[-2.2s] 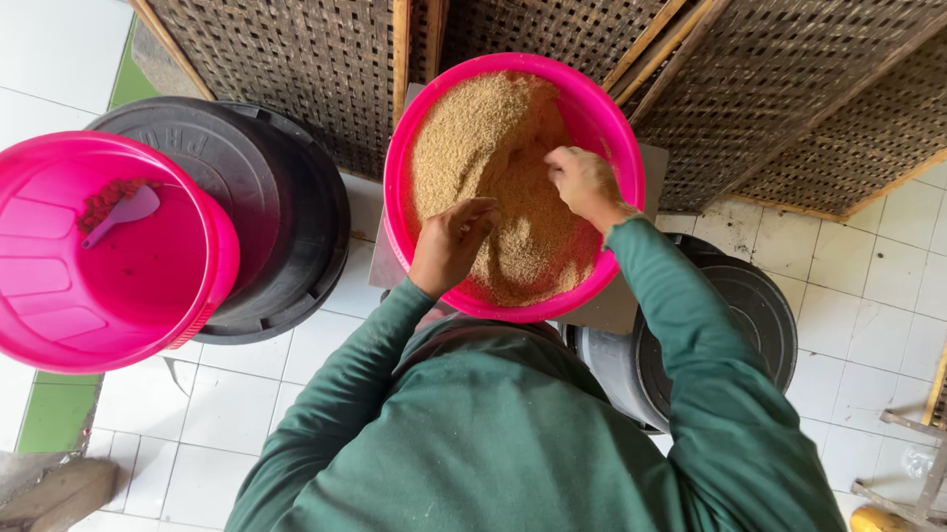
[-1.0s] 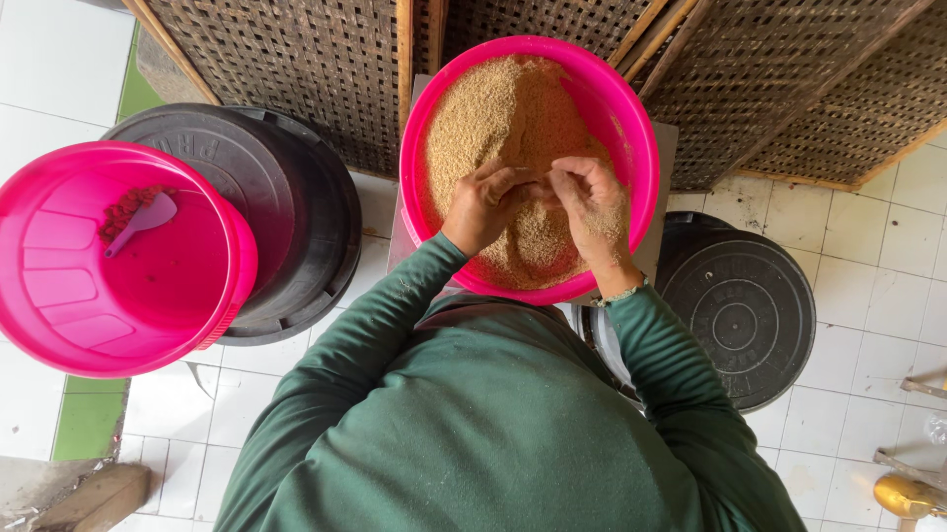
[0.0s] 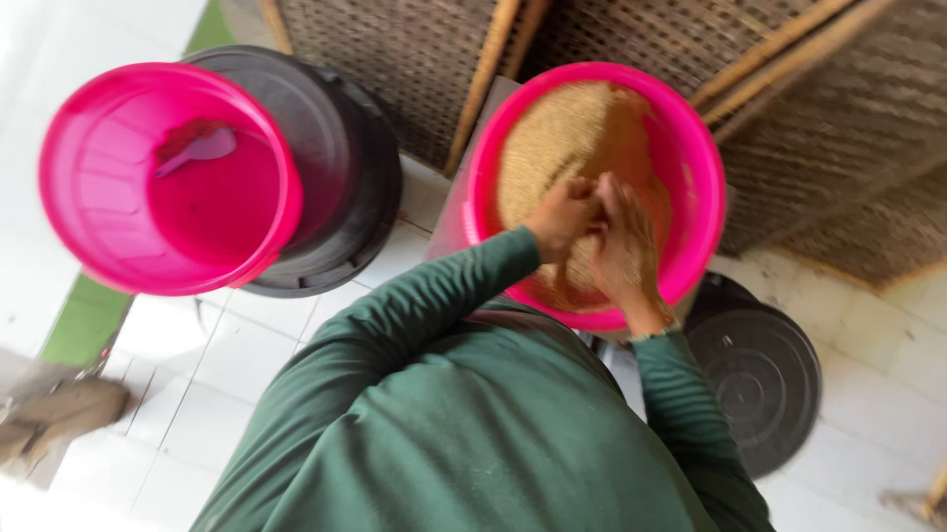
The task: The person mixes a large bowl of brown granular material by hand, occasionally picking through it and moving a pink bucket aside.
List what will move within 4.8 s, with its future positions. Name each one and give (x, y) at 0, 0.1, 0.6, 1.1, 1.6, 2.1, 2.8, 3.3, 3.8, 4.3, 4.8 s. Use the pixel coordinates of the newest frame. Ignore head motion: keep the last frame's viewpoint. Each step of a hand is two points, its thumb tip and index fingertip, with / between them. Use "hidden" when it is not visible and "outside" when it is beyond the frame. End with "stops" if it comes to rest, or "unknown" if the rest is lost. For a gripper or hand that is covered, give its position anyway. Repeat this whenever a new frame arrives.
left hand: (602, 201)/(608, 198) (594, 202)/(601, 194) (243, 163)/(239, 152) (426, 186)/(391, 166) (483, 194)/(448, 174) (489, 194)/(455, 176) (501, 202)/(468, 177) (538, 216)/(542, 191) (548, 211)/(548, 207) (560, 189)/(562, 178) (569, 189)/(573, 179)
right hand: (611, 225)/(623, 180) (612, 225)/(618, 185) (631, 276)/(639, 255) (649, 187)/(653, 174) (657, 165)/(662, 152) (623, 182)/(610, 175) (591, 222)/(594, 210) (587, 223)/(587, 200) (579, 213)/(577, 198) (589, 204)/(596, 197) (603, 225)/(608, 215)

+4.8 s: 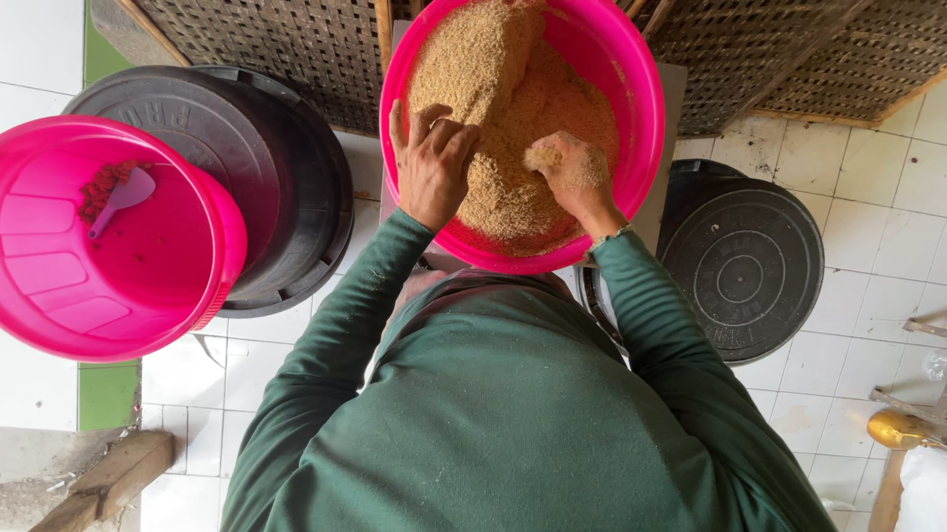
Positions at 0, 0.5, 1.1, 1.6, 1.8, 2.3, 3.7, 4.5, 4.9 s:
left hand: (480, 142)/(479, 131) (479, 143)/(475, 134) (464, 146)/(461, 143) (497, 125)/(490, 122) (514, 116)/(505, 116) (513, 127)/(519, 122) (514, 45)/(551, 75) (536, 34)/(562, 55) (538, 32)/(557, 58)
right hand: (542, 159)/(544, 147) (583, 125)/(585, 119) (533, 109)/(534, 108) (543, 124)/(552, 86) (545, 118)/(558, 85) (563, 129)/(558, 115) (592, 105)/(574, 76) (637, 102)/(614, 70) (647, 108)/(629, 62)

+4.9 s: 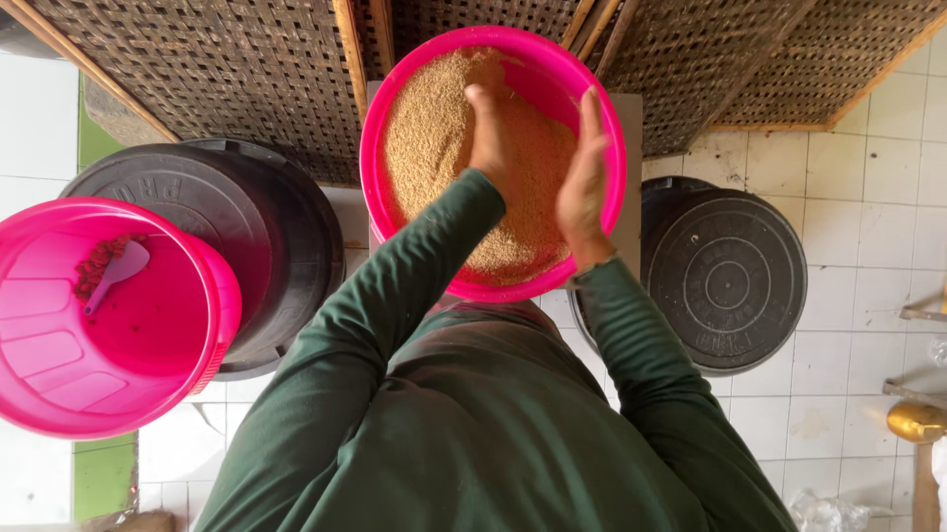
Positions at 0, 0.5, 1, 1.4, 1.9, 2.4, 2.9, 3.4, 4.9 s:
left hand: (483, 84)/(508, 102) (457, 89)/(494, 102) (550, 235)/(563, 142) (563, 272)/(577, 181) (574, 256)/(583, 188) (560, 223)/(561, 153) (553, 207)/(534, 133) (563, 245)/(551, 155) (260, 222)/(258, 210)
right hand: (590, 139)/(570, 99) (585, 131)/(585, 84) (532, 163)/(546, 137) (542, 181)/(548, 143) (541, 187)/(533, 149) (536, 193)/(526, 165) (544, 187)/(536, 152) (563, 176)/(538, 147) (567, 144)/(573, 138)

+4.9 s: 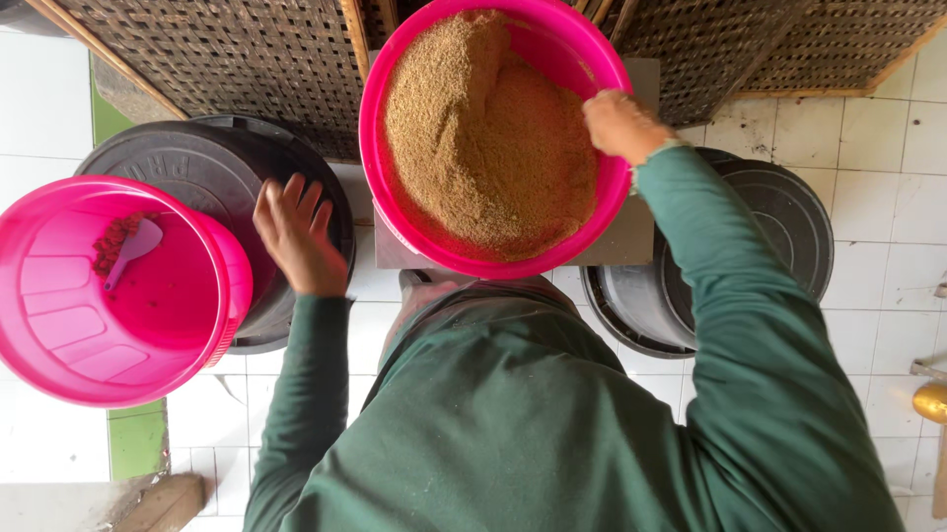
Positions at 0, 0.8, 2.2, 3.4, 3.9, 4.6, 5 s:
pink basin of brown granules: (497, 133) (497, 133) (496, 147) (483, 147) stops
left hand: (278, 196)/(277, 185) (320, 315)/(312, 313) (409, 189)/(383, 175) (383, 170)/(344, 178) (386, 171)/(349, 177) (442, 166)/(403, 146) (459, 182)/(438, 157)
right hand: (591, 120)/(597, 113) (509, 131)/(523, 109) (545, 158)/(538, 149) (572, 130)/(568, 121) (536, 99)/(536, 91) (547, 142)/(550, 134) (549, 147)/(549, 144)

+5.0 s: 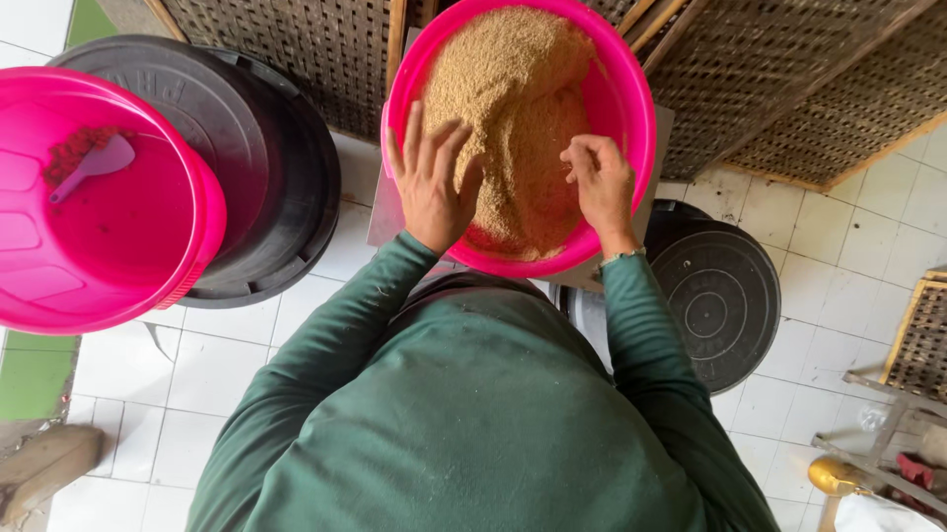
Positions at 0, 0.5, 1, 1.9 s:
left hand: (481, 160)/(469, 127) (555, 160)/(563, 134) (555, 158)/(565, 140) (248, 191)/(243, 183)
right hand: (569, 153)/(568, 151) (570, 147)/(558, 146) (567, 146)/(562, 143) (558, 131)/(564, 128)

